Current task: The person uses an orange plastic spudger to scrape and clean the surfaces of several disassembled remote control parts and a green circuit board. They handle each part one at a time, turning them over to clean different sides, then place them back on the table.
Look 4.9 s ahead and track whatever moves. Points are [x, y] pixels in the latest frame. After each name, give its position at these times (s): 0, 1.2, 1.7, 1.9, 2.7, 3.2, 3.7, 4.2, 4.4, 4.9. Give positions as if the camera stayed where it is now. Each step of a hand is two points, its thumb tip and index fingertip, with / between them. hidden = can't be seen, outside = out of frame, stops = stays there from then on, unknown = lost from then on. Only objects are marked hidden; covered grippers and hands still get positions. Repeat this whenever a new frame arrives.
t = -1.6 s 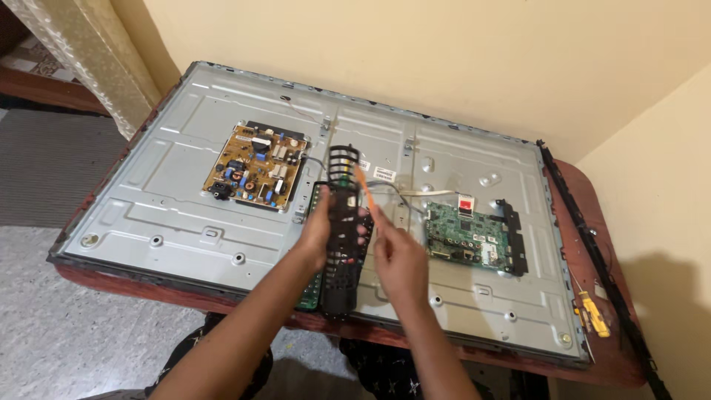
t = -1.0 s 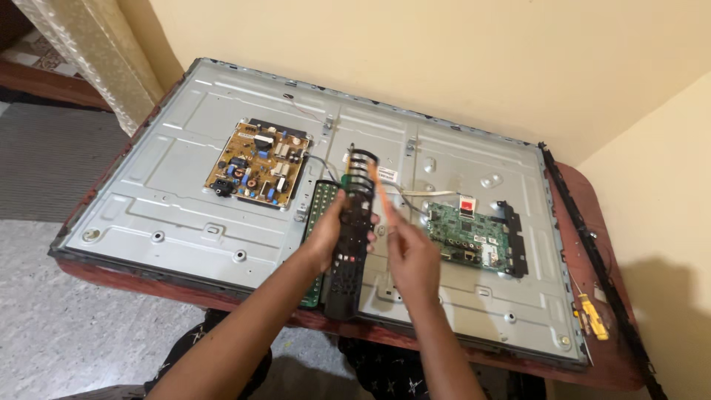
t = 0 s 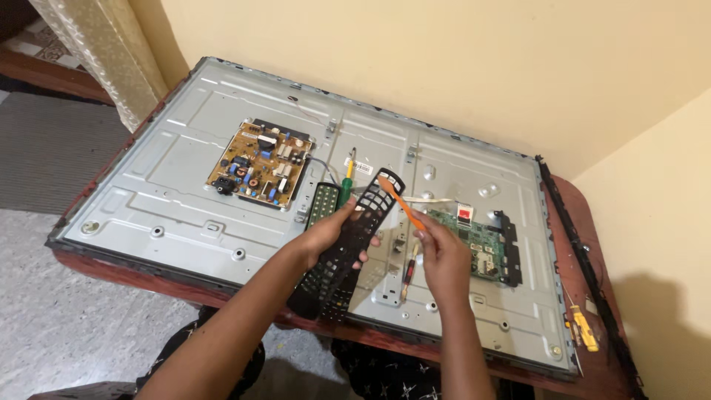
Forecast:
orange brush-like cleaning tool: [405, 208] [402, 207] [396, 215] [407, 206] [409, 211] [394, 218] [385, 227] [377, 232] [409, 210] [412, 207]
left hand: [351, 196]/[377, 221] [351, 196]/[374, 221] [352, 195]/[376, 221] [355, 199]/[379, 225] [352, 195]/[377, 220] [350, 196]/[375, 220] [348, 197]/[372, 223] [336, 194]/[362, 218] [342, 195]/[367, 218] [344, 196]/[371, 217]
right hand: [421, 231]/[416, 209] [418, 233]/[415, 210] [414, 237]/[409, 213] [426, 238]/[420, 209] [419, 235]/[416, 214] [409, 240]/[404, 220] [402, 246]/[396, 226] [399, 254]/[391, 236] [418, 236]/[414, 219] [425, 241]/[421, 218]

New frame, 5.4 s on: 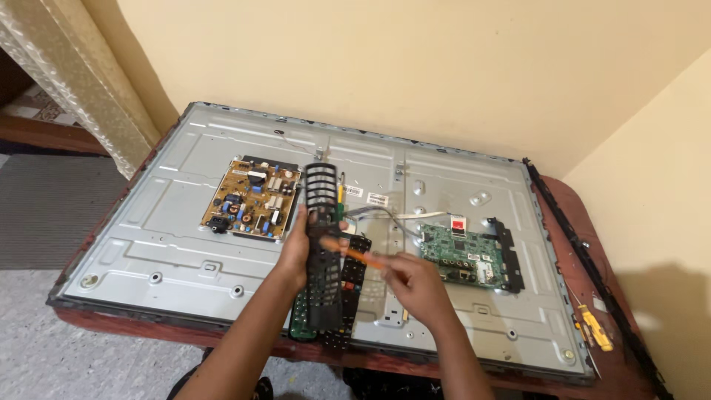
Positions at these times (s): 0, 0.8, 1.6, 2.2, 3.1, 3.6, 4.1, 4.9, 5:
black remote control faceplate: [323, 244] [333, 247] [333, 229] [324, 230] [321, 230] [322, 229] [354, 252] [340, 233] [325, 223]
orange brush-like cleaning tool: [357, 256] [352, 262] [335, 246] [329, 251] [335, 248] [341, 242] [382, 225] [371, 232] [354, 239]
left hand: [301, 206]/[335, 213] [316, 209]/[348, 218] [311, 208]/[343, 204] [303, 201]/[339, 209] [298, 202]/[338, 204] [299, 201]/[335, 205] [345, 218]/[369, 222] [324, 211]/[352, 214] [313, 205]/[340, 205]
right hand: [383, 272]/[369, 254] [381, 276]/[363, 261] [345, 280]/[341, 250] [342, 285]/[335, 254] [348, 279]/[341, 248] [353, 275]/[348, 246] [384, 257]/[385, 227] [375, 265]/[374, 236] [363, 273]/[360, 241]

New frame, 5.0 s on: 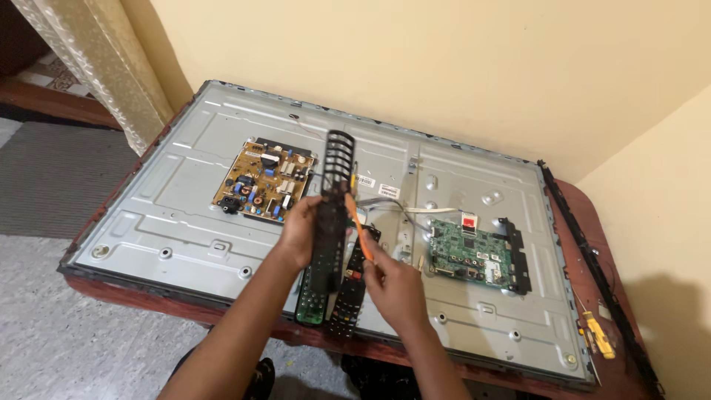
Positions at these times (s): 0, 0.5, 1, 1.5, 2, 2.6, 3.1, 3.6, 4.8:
black remote control faceplate: [332, 211] [351, 211] [329, 198] [320, 187] [359, 199] [348, 185] [353, 175] [368, 180] [340, 173]
orange brush-like cleaning tool: [360, 229] [358, 224] [348, 234] [345, 250] [372, 216] [366, 234] [365, 240] [378, 219] [355, 236]
left hand: [320, 192]/[348, 194] [331, 194]/[352, 182] [314, 191]/[342, 185] [301, 181]/[333, 179] [336, 197]/[368, 195] [327, 187]/[359, 187] [328, 190]/[360, 193] [339, 193]/[371, 201] [318, 187]/[349, 188]
right hand: [367, 263]/[366, 231] [369, 259]/[365, 228] [366, 260]/[358, 233] [367, 273]/[356, 247] [386, 248]/[381, 221] [393, 256]/[375, 231] [396, 258]/[376, 232] [409, 248]/[391, 219] [390, 259]/[366, 236]

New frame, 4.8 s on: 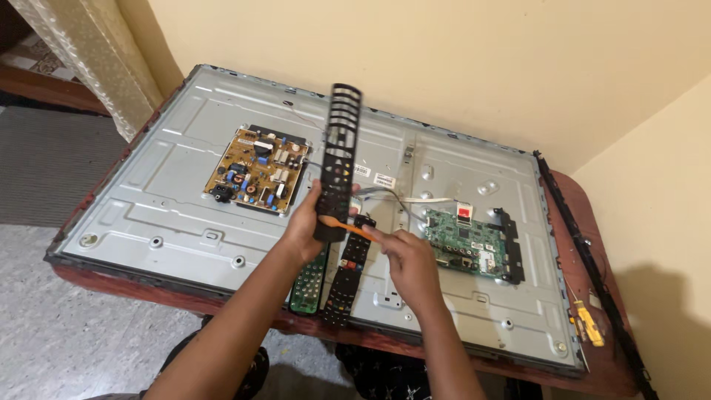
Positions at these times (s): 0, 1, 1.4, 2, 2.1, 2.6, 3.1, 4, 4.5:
black remote control faceplate: [338, 164] [344, 176] [328, 169] [366, 182] [355, 173] [372, 186] [318, 158] [314, 149] [318, 147]
orange brush-like cleaning tool: [353, 229] [357, 218] [341, 222] [371, 213] [359, 216] [376, 207] [346, 222] [339, 233] [352, 232]
left hand: [315, 179]/[346, 180] [330, 199]/[358, 199] [313, 188]/[344, 188] [346, 198]/[364, 198] [331, 192]/[355, 193] [344, 200]/[368, 201] [297, 178]/[333, 176] [291, 168]/[324, 164] [295, 167]/[324, 158]
right hand: [388, 252]/[364, 229] [364, 251]/[361, 221] [353, 258]/[349, 227] [376, 246]/[377, 216] [365, 249]/[365, 219] [376, 240]/[380, 212] [356, 253]/[353, 221] [368, 253]/[350, 233] [382, 252]/[363, 229]

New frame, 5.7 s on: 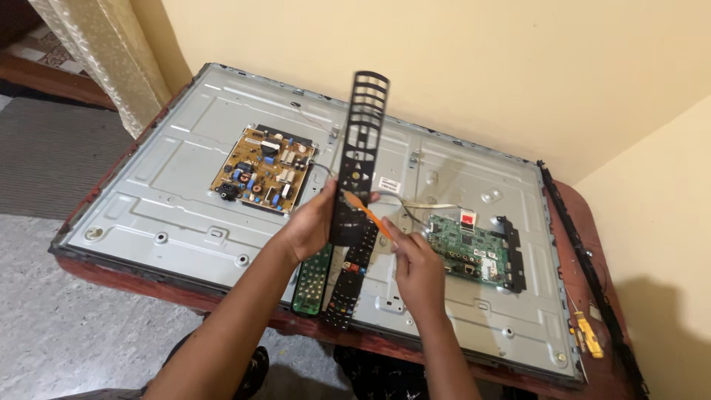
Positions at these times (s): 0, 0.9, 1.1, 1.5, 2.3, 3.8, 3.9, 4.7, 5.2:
black remote control faceplate: [359, 161] [335, 165] [332, 163] [362, 182] [348, 175] [340, 180] [339, 180] [357, 211] [356, 208]
orange brush-like cleaning tool: [372, 217] [354, 238] [350, 228] [370, 221] [360, 219] [364, 258] [359, 258] [375, 231] [380, 235]
left hand: [330, 177]/[362, 179] [313, 174]/[351, 184] [313, 178]/[346, 179] [344, 193]/[368, 190] [324, 181]/[355, 192] [320, 186]/[353, 192] [318, 178]/[358, 189] [338, 187]/[368, 218] [339, 186]/[374, 203]
right hand: [397, 249]/[382, 220] [382, 260]/[365, 236] [371, 257]/[361, 229] [373, 251]/[374, 224] [369, 252]/[367, 222] [387, 264]/[375, 251] [385, 263]/[373, 252] [397, 248]/[385, 231] [403, 246]/[395, 228]

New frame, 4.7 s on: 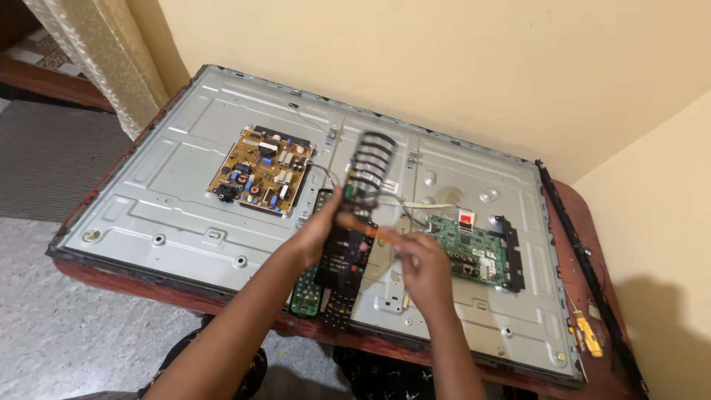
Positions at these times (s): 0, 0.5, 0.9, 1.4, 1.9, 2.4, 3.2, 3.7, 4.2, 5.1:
black remote control faceplate: [357, 211] [356, 208] [374, 227] [375, 234] [386, 237] [374, 224] [379, 227] [377, 230] [350, 209] [379, 242]
orange brush-like cleaning tool: [374, 231] [379, 235] [423, 203] [433, 203] [433, 196] [405, 201] [412, 204] [413, 202] [367, 240] [436, 199]
left hand: [337, 187]/[368, 218] [338, 186]/[374, 203] [362, 205]/[391, 221] [366, 209]/[393, 228] [372, 214]/[404, 228] [357, 204]/[389, 210] [361, 209]/[391, 233] [361, 204]/[396, 217] [331, 186]/[366, 195] [371, 212]/[401, 232]
right hand: [397, 248]/[384, 231] [402, 246]/[394, 228] [436, 237]/[435, 209] [440, 234]/[441, 208] [426, 232]/[435, 203] [407, 238]/[411, 207] [407, 237]/[412, 209] [412, 240]/[419, 210] [394, 256]/[379, 238] [442, 236]/[440, 207]

